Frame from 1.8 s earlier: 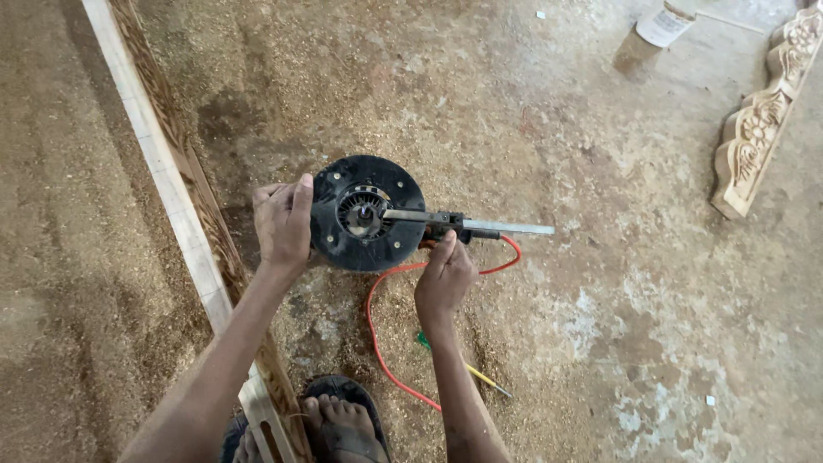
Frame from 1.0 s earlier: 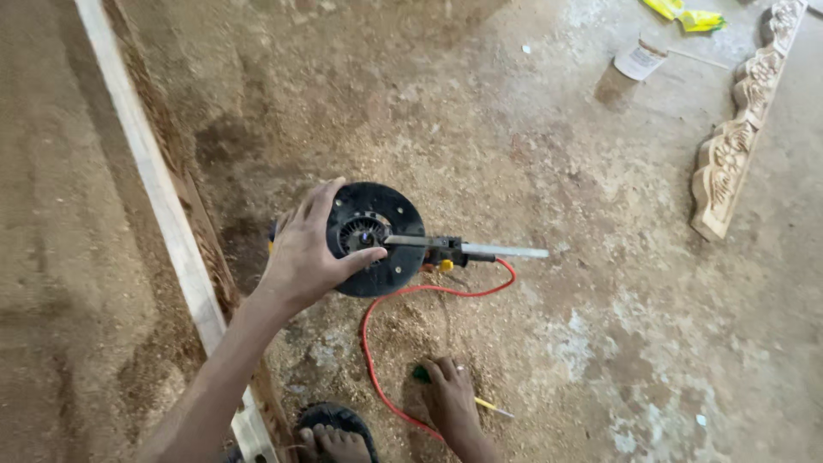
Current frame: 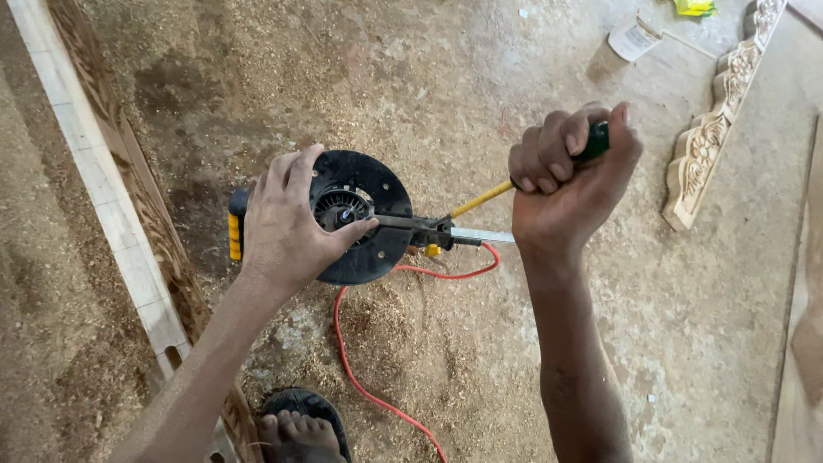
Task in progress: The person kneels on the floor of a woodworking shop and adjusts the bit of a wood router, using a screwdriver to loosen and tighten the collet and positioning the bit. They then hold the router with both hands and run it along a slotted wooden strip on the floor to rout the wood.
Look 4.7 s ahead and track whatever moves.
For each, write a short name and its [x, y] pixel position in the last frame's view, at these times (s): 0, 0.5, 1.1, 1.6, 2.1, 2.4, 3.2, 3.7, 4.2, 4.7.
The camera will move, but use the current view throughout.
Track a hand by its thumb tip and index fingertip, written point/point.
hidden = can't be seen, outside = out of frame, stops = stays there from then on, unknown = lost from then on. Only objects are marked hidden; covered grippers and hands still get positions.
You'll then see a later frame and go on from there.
green-handled yellow screwdriver: [521, 180] [526, 173] [515, 154] [522, 154] [504, 174] [507, 176] [496, 178] [494, 176] [507, 177] [490, 178]
left hand: [372, 226]/[315, 145] [372, 227]/[312, 147] [373, 230]/[314, 149] [373, 229]/[313, 149] [372, 231]/[314, 150] [371, 235]/[313, 154] [376, 311]/[382, 214] [354, 305]/[360, 214] stops
right hand: [632, 113]/[574, 161] [634, 101]/[585, 149] [609, 58]/[581, 119] [620, 64]/[586, 121] [583, 80]/[564, 156] [598, 84]/[579, 157] [568, 88]/[551, 160] [580, 85]/[550, 155] [598, 106]/[557, 146] [546, 95]/[549, 168]

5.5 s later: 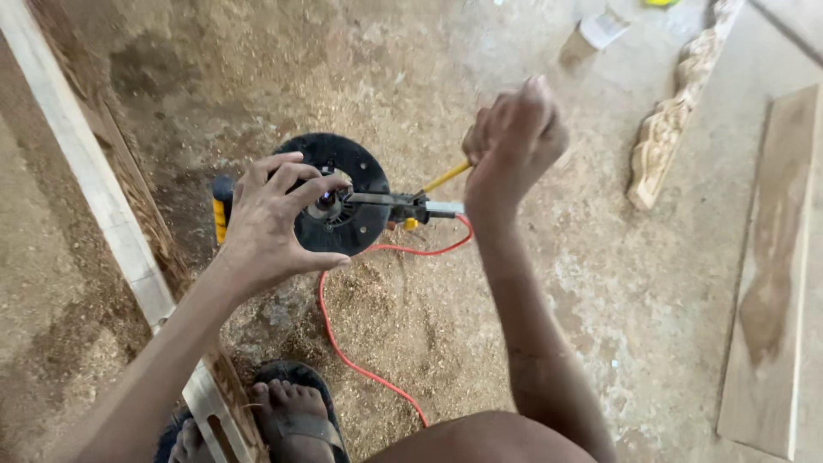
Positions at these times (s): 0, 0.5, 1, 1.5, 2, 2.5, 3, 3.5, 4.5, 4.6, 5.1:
yellow and black wood router: [328, 197] [328, 193] [324, 201] [324, 199] [318, 202] [320, 204] [333, 259] [223, 169] [83, 194] [97, 201] [101, 211]
green-handled yellow screwdriver: [473, 161] [463, 145] [450, 157] [456, 161] [505, 229] [392, 366] stops
left hand: [341, 268]/[341, 185] [343, 262]/[344, 178] [337, 275]/[337, 191] [336, 275]/[334, 193] [325, 230]/[295, 150] [198, 160]/[245, 247] [219, 179]/[242, 239] [74, 187]/[68, 187] outside outside outside
right hand: [528, 84]/[506, 135] [533, 55]/[476, 109] [485, 86]/[484, 146] [523, 88]/[497, 134] [536, 162]/[513, 197] [442, 225]/[441, 221] [419, 258]/[403, 258] [339, 197]/[341, 190] [254, 169]/[232, 142] [258, 169]/[235, 146] [237, 189]/[209, 166]

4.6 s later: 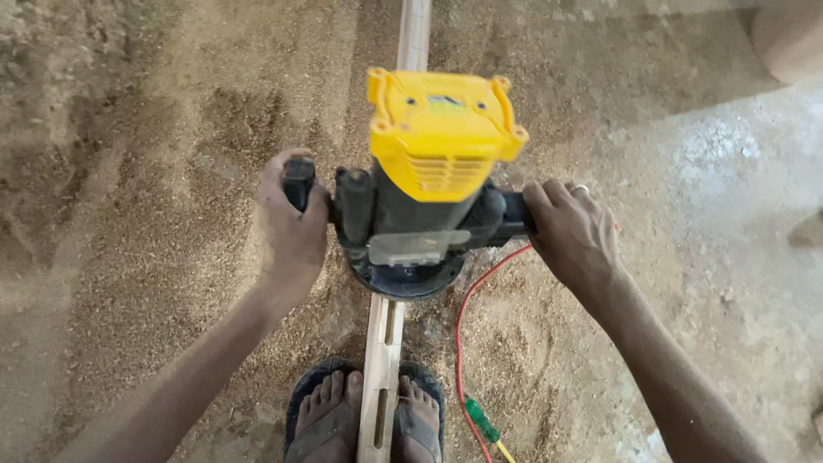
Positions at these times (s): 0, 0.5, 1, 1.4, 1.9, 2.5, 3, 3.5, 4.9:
left hand: [317, 187]/[304, 156] [317, 173]/[314, 161] [326, 170]/[321, 169] [326, 165]/[316, 167] [328, 150]/[314, 165] [326, 160]/[316, 176] [329, 162]/[317, 172] [328, 160]/[319, 170] [334, 159]/[321, 168]
right hand: [531, 219]/[530, 195] [512, 227]/[508, 202] [508, 241]/[494, 196] [508, 236]/[496, 195] [503, 231]/[494, 195] [496, 228]/[491, 199] [497, 231]/[492, 201] [492, 227]/[499, 208] [496, 233]/[496, 206]

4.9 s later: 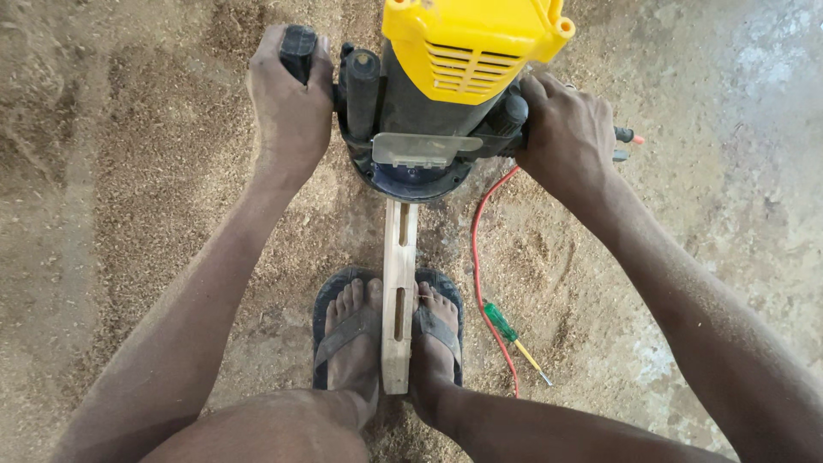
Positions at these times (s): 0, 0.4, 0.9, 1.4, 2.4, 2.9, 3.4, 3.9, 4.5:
yellow and black wood router: [440, 90] [439, 94] [441, 104] [441, 119] [438, 113] [453, 81] [566, 93] [559, 115] [557, 119]
left hand: [329, 34]/[314, 47] [326, 34]/[316, 51] [328, 46]/[315, 57] [331, 55]/[318, 57] [336, 56]/[298, 33] [323, 19]/[306, 22] outside [575, 8]/[520, 35] [379, 302]/[367, 284]
right hand: [518, 123]/[519, 89] [517, 116]/[518, 88] [516, 119]/[518, 101] [529, 133]/[523, 133] [522, 142]/[515, 130] [555, 113]/[553, 109] [577, 187]/[577, 144] [540, 200]/[521, 191] [540, 199]/[522, 197]

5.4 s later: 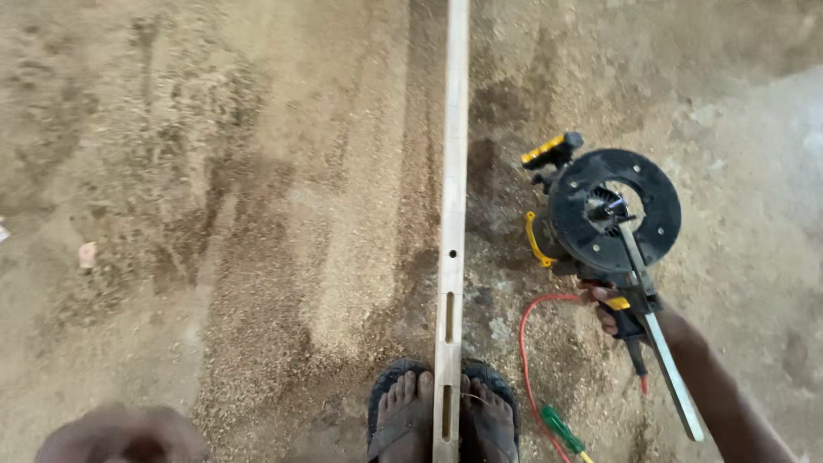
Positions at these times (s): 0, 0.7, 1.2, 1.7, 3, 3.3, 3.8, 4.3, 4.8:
yellow and black wood router: [604, 216] [630, 258] [619, 242] [638, 264] [603, 226] [597, 239] [583, 254] [490, 219] [479, 240]
left hand: [437, 391]/[424, 364] [436, 449]/[428, 417] [436, 417]/[419, 397] [429, 459]/[425, 427] [467, 324]/[437, 275] [475, 236]/[459, 197] [581, 116]/[584, 150] [385, 209]/[384, 192] [374, 225]/[367, 206]
right hand: [597, 289]/[577, 282] [623, 310]/[602, 308] [618, 319]/[600, 316] [628, 322]/[611, 323] [606, 292]/[588, 295] [600, 314]/[581, 316] [600, 311]/[586, 303] [570, 276]/[560, 227] [564, 266]/[551, 222]

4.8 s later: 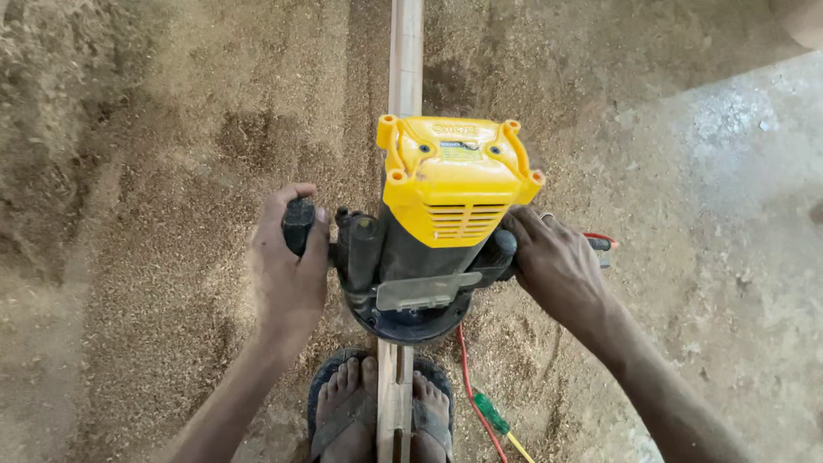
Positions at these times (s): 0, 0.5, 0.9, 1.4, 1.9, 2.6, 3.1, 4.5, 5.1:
yellow and black wood router: [435, 231] [436, 230] [438, 248] [425, 231] [426, 220] [425, 280] [423, 239] [426, 233] [427, 259]
left hand: [322, 214]/[313, 190] [315, 213]/[308, 197] [323, 215]/[312, 196] [322, 204]/[313, 220] [321, 196]/[312, 217] [318, 231]/[311, 241] [316, 217]/[308, 227] [319, 203]/[309, 216] [323, 219]/[318, 224]
right hand: [511, 258]/[502, 215] [518, 253]/[501, 215] [520, 272]/[504, 237] [503, 258]/[498, 223] [493, 251]/[496, 224] [494, 276]/[499, 251] [505, 260]/[506, 257] [500, 248]/[501, 240] [501, 274]/[502, 253]

